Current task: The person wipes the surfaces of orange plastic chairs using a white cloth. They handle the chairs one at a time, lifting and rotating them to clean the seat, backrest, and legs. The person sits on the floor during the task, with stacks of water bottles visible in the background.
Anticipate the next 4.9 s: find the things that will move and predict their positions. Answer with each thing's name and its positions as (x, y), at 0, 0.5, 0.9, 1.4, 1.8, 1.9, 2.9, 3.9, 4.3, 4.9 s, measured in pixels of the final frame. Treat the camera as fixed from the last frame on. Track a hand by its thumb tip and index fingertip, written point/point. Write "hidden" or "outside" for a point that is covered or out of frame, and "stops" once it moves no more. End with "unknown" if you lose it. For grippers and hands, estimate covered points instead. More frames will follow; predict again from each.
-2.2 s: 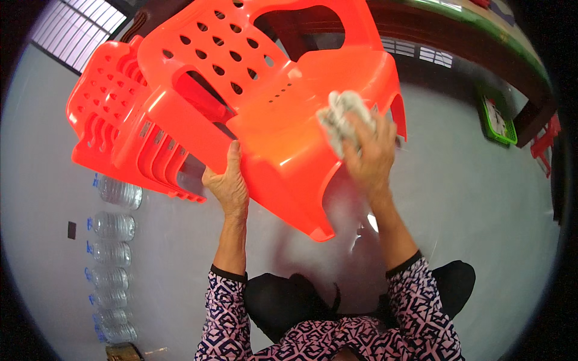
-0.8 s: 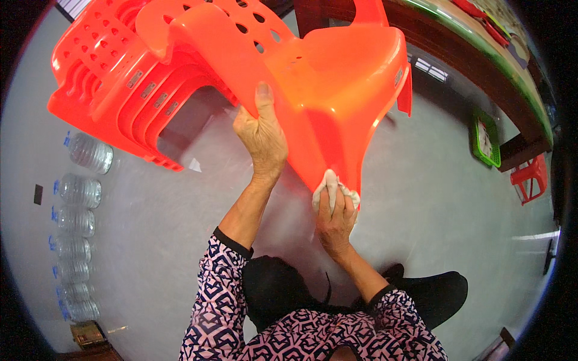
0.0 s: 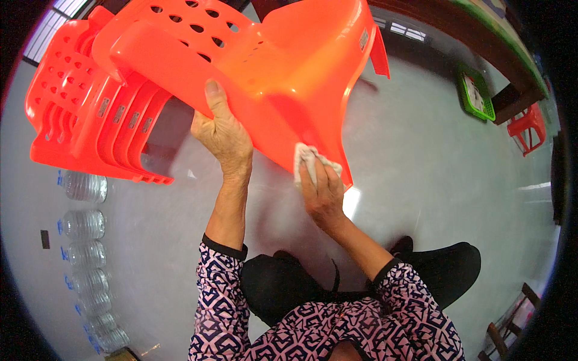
orange plastic armchair: (253, 59) (247, 58) (254, 50) (252, 46) (260, 41) (262, 43) (272, 58) (222, 49) (238, 59) (255, 65)
white cloth: (312, 162) (359, 162) (327, 136) (345, 174) (288, 111) (307, 89) (367, 52) (235, 91) (225, 142) (288, 44)
left hand: (208, 81)/(229, 90) (203, 92)/(216, 87) (200, 91)/(210, 84) (194, 98)/(206, 90) (200, 107)/(216, 106) (200, 109)/(217, 109) (239, 163)/(244, 178) (185, 183)/(184, 150) (190, 189)/(190, 160) (186, 211)/(192, 207)
right hand: (305, 181)/(303, 165) (360, 183)/(361, 152) (318, 154)/(330, 133) (351, 181)/(351, 161) (312, 124)/(298, 94) (326, 104)/(315, 70) (371, 48)/(376, 47) (232, 96)/(233, 85) (236, 162)/(220, 158) (281, 47)/(287, 35)

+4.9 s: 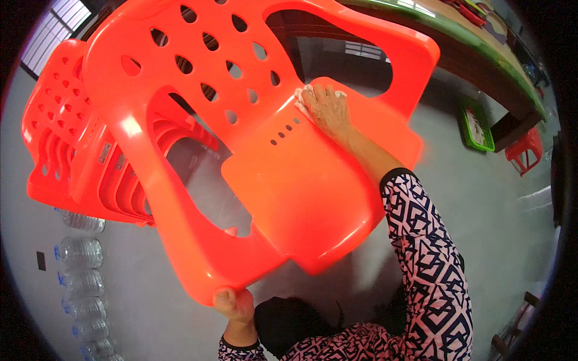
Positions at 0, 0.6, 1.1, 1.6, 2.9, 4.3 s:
orange plastic armchair: (285, 135) (290, 144) (294, 151) (298, 134) (285, 142) (212, 169)
white cloth: (309, 101) (392, 127) (288, 237) (402, 145) (408, 189) (253, 194)
left hand: (224, 284)/(228, 278) (215, 257)/(202, 226) (212, 252)/(198, 215) (193, 258)/(194, 219) (141, 268)/(152, 235) (161, 263)/(151, 218)
right hand: (301, 103)/(308, 91) (384, 126)/(397, 117) (302, 251)/(291, 236) (408, 147)/(410, 128) (416, 169)/(418, 172) (248, 217)/(227, 193)

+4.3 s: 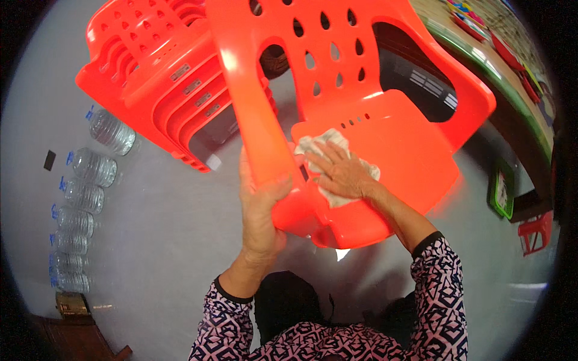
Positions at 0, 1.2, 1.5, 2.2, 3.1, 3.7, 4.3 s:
orange plastic armchair: (354, 122) (362, 121) (353, 128) (373, 132) (415, 158) (398, 152) (398, 152)
white cloth: (332, 164) (470, 108) (466, 129) (456, 183) (503, 221) (288, 10) (214, 12)
left hand: (283, 174)/(268, 137) (259, 192)/(249, 152) (260, 223)/(252, 184) (302, 170)/(299, 151) (324, 161)/(311, 149) (128, 133)/(123, 138) (123, 103)/(119, 112)
right hand: (319, 181)/(310, 153) (465, 68)/(464, 67) (456, 112)/(459, 82) (459, 168)/(469, 160) (498, 192)/(495, 193) outside (206, 13)/(218, 2)

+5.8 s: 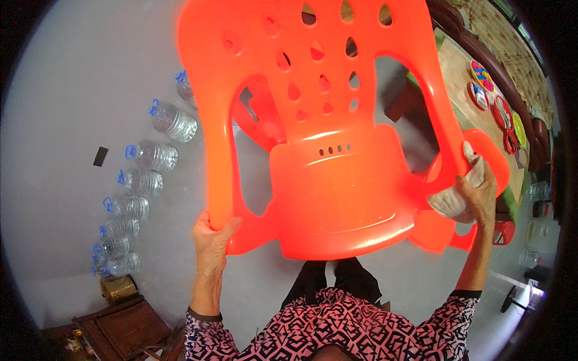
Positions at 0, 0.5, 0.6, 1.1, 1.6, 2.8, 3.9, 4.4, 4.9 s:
orange plastic armchair: (332, 150) (327, 189) (322, 190) (315, 190) (317, 191) (312, 186) (315, 185) (312, 186) (309, 183)
white cloth: (456, 194) (402, 203) (395, 201) (387, 192) (386, 194) (345, 183) (335, 182) (329, 222) (311, 187)
left hand: (239, 217)/(227, 203) (269, 240)/(261, 236) (271, 241)/(263, 238) (276, 235)/(267, 232) (273, 237)/(266, 234) (323, 237)/(319, 224) (326, 236)/(321, 223) (321, 236)/(317, 227) (317, 238)/(310, 229)
right hand: (460, 178)/(471, 157) (400, 198)/(411, 185) (394, 197)/(405, 183) (383, 187)/(394, 174) (384, 187)/(394, 174) (334, 185)/(338, 174) (322, 184)/(322, 174) (327, 232)/(320, 224) (304, 188)/(302, 180)

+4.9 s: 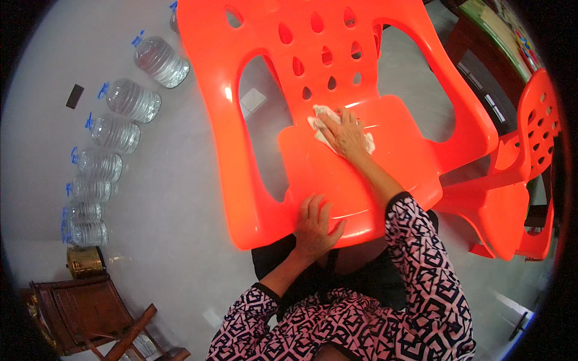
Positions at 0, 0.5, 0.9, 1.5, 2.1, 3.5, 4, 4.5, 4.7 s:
orange plastic armchair: (334, 122) (345, 125) stops
white cloth: (336, 131) (329, 191) (328, 168) (360, 197) (355, 139) (405, 147) (386, 170) (400, 128) (395, 120)
right hand: (323, 131)/(321, 117) (320, 215)/(310, 203) (318, 179)/(312, 166) (348, 204)/(341, 190) (340, 145)/(339, 129) (391, 151)/(396, 130) (372, 180)/(369, 157) (386, 129)/(389, 110) (379, 121)/(384, 102)

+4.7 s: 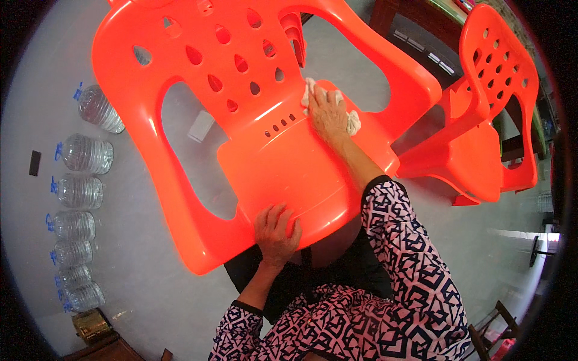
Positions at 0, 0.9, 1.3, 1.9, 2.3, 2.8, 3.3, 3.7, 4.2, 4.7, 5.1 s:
white cloth: (329, 106) (316, 112) (307, 160) (303, 138) (307, 125) (278, 147) (353, 163) (374, 142) (384, 159) (360, 188) (364, 177)
right hand: (313, 112)/(313, 92) (302, 119)/(299, 100) (302, 168)/(287, 155) (294, 146)/(286, 132) (293, 131)/(287, 114) (267, 155)/(260, 140) (339, 162)/(340, 150) (362, 141)/(371, 131) (378, 166)/(392, 152) (356, 198)/(370, 180) (352, 186)/(361, 167)

